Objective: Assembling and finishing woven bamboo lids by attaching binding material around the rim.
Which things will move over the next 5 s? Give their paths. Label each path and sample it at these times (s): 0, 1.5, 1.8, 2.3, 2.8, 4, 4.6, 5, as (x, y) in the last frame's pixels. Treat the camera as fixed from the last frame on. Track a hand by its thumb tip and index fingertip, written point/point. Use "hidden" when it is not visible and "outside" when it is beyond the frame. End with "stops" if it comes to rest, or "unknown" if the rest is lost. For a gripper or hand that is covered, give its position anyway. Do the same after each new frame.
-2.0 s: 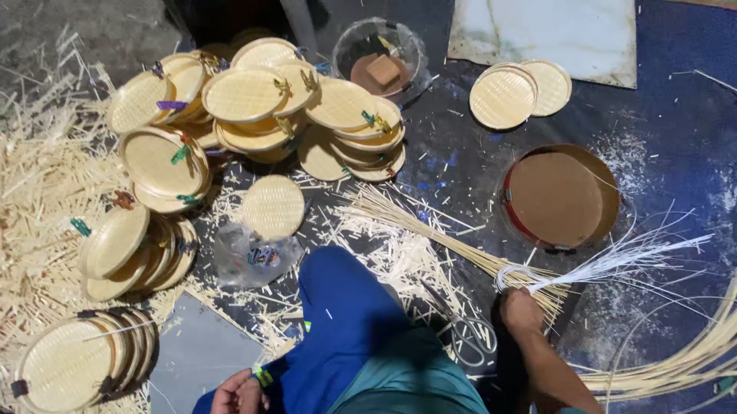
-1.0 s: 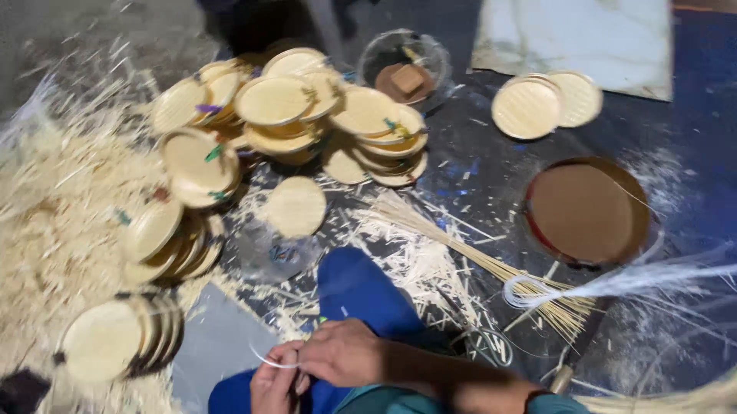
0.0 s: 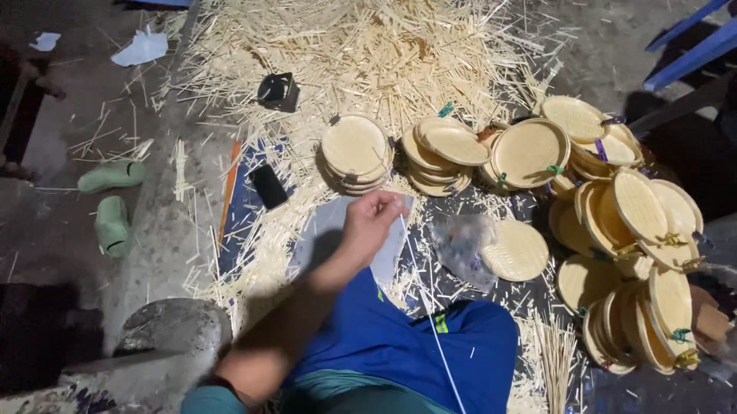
round woven bamboo lid: (514, 250) (514, 250) (514, 250) (514, 250) (514, 250) (514, 250) (514, 250) (502, 224)
white plastic binding strip: (428, 308) (469, 350) (469, 356) (467, 356) (468, 355) (465, 359) (459, 329) (466, 284)
left hand: (400, 203)/(403, 201) (450, 312)/(451, 312) (454, 317)/(454, 316) (452, 321)/(447, 309) (450, 321)/(446, 308) (439, 335)/(434, 334) (418, 293)/(416, 293) (380, 266)/(384, 266)
right hand: (465, 346)/(463, 340) (477, 315)/(468, 315) (495, 310)/(484, 310) (492, 312)/(481, 312) (479, 316)/(469, 316) (469, 321)/(461, 325) (485, 268)/(477, 271) (507, 249)/(507, 255)

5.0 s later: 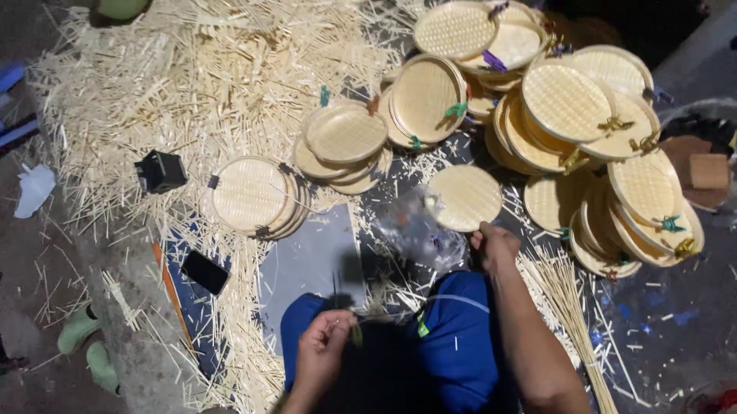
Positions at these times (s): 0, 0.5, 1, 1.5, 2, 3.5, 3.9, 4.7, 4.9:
round woven bamboo lid: (464, 198) (479, 275) outside outside outside (415, 411) (415, 406) (406, 409) (402, 411)
white plastic binding strip: (443, 298) (391, 328) (398, 330) (406, 332) (425, 314) (400, 315) (398, 312) (392, 315) (397, 307)
left hand: (345, 321)/(350, 317) (379, 321)/(380, 305) (358, 346)/(369, 328) (401, 351)/(409, 345) (415, 347)/(422, 340) (398, 337)/(399, 333) (396, 332)/(399, 328) (377, 343)/(385, 332) (363, 363)/(375, 354)
right hand: (481, 221)/(483, 226) (459, 328)/(470, 324) (402, 412)/(398, 400) (419, 317)/(399, 300) (445, 313)/(438, 308) (397, 269)/(400, 277) (398, 266)/(401, 273) (392, 271)/(397, 279) (390, 271)/(396, 279)

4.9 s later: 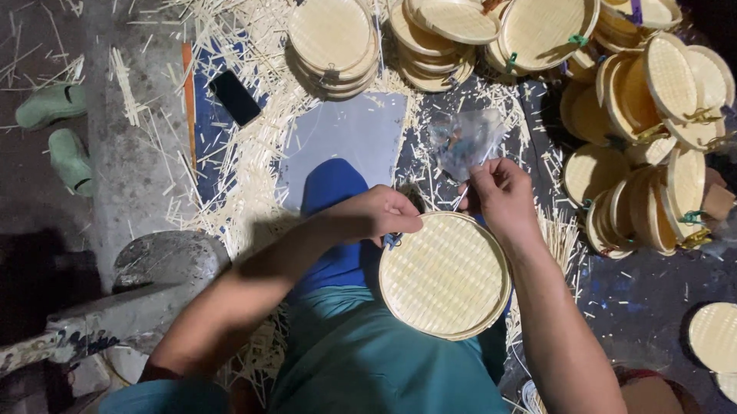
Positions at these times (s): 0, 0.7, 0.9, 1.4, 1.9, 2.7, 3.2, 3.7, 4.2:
round woven bamboo lid: (444, 275) (440, 274) (444, 276) (444, 275) (445, 276) (445, 281) (418, 260) (425, 267) (424, 268)
white plastic binding strip: (461, 200) (455, 194) (454, 193) (453, 194) (455, 192) (439, 203) (425, 211) (438, 225) (436, 210)
left hand: (419, 228)/(420, 232) (440, 214)/(440, 214) (445, 216)/(443, 215) (443, 216)/(443, 215) (445, 216)/(445, 217) (442, 216)/(441, 206) (423, 214)/(428, 197) (434, 225)/(439, 211) (436, 213)/(439, 212)
right hand: (476, 164)/(473, 176) (468, 157)/(468, 166) (461, 156)/(464, 166) (459, 160)/(461, 170) (459, 162)/(460, 172) (450, 199)/(454, 210) (421, 245)/(429, 249) (438, 256)/(443, 255) (435, 242)/(443, 238)

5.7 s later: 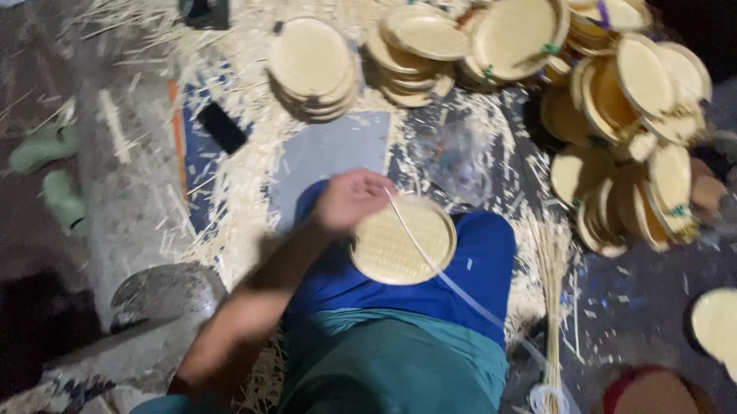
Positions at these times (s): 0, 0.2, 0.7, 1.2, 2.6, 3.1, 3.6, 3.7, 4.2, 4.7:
round woven bamboo lid: (403, 239) (419, 270) (431, 280) (431, 282) (404, 258) (369, 204) (406, 249) (405, 254) (428, 300) (432, 302)
white plastic binding strip: (443, 276) (447, 309) (495, 304) (488, 303) (407, 237) (418, 279) (409, 246) (402, 246) (431, 254) (426, 255)
left hand: (385, 199)/(388, 188) (420, 251)/(427, 233) (428, 263)/(433, 241) (428, 267)/(436, 246) (396, 223)/(398, 211) (335, 172)/(331, 158) (387, 207)/(388, 199) (388, 209)/(389, 202) (435, 259)/(439, 243) (430, 266)/(434, 260)

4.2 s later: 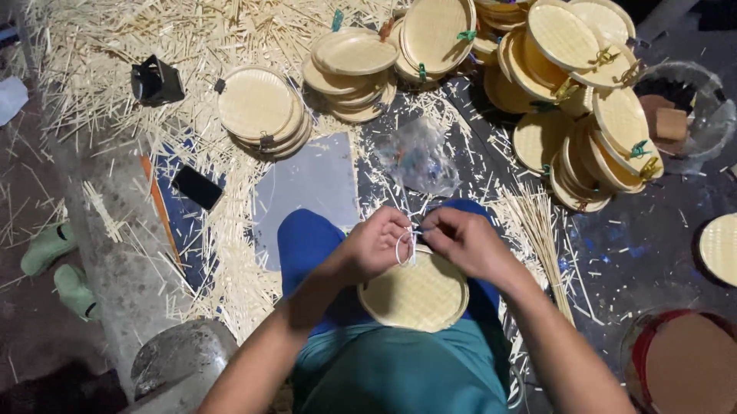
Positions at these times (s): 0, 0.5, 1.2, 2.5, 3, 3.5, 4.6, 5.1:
round woven bamboo lid: (413, 290) (416, 291) (348, 279) (361, 289) (363, 295) (374, 286) (379, 282) (376, 280)
white plastic binding strip: (405, 245) (404, 248) (315, 231) (334, 222) (354, 225) (375, 214) (380, 213) (379, 208)
thin bamboo strip: hidden hidden hidden (624, 214) (540, 194) (501, 160) (465, 162) (465, 164)
left hand: (409, 249)/(412, 233) (406, 256)/(409, 251) (320, 239)/(321, 233) (344, 230)/(345, 227) (358, 234)/(354, 232) (378, 224)/(375, 226) (378, 226)/(385, 222) (378, 222)/(383, 223)
right hand: (429, 235)/(428, 232) (429, 246)/(418, 247) (526, 259)/(539, 250) (505, 198)/(499, 183) (444, 218)/(435, 198) (437, 198)/(423, 189) (403, 211)/(391, 199) (403, 208)/(388, 199)

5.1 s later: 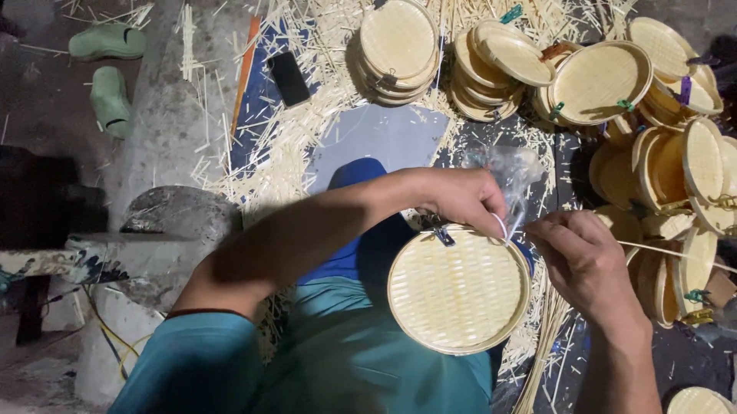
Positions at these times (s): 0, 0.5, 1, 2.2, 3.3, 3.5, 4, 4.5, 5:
round woven bamboo lid: (458, 287) (445, 284) (454, 283) (457, 287) (449, 277) (444, 276) (436, 271) (443, 271) (442, 272)
white plastic binding strip: (504, 227) (470, 219) (478, 221) (480, 223) (471, 226) (461, 234) (468, 249) (476, 261) (471, 268)
thin bamboo strip: (645, 246) (651, 334) (643, 373) (650, 393) (558, 298) (555, 295) (549, 283) stops
left hand: (498, 239)/(495, 241) (468, 234)/(471, 230) (474, 232)/(478, 232) (475, 237)/(480, 236) (467, 239)/(463, 236) (460, 243)/(460, 239) (452, 235)/(458, 232) stops
right hand: (534, 243)/(530, 227) (507, 238)/(514, 233) (497, 242)/(497, 249) (499, 246)/(494, 252) (481, 245)/(481, 238) (487, 240)/(486, 241) (465, 270)/(478, 260) (464, 303)/(475, 301) (472, 309)/(475, 305)

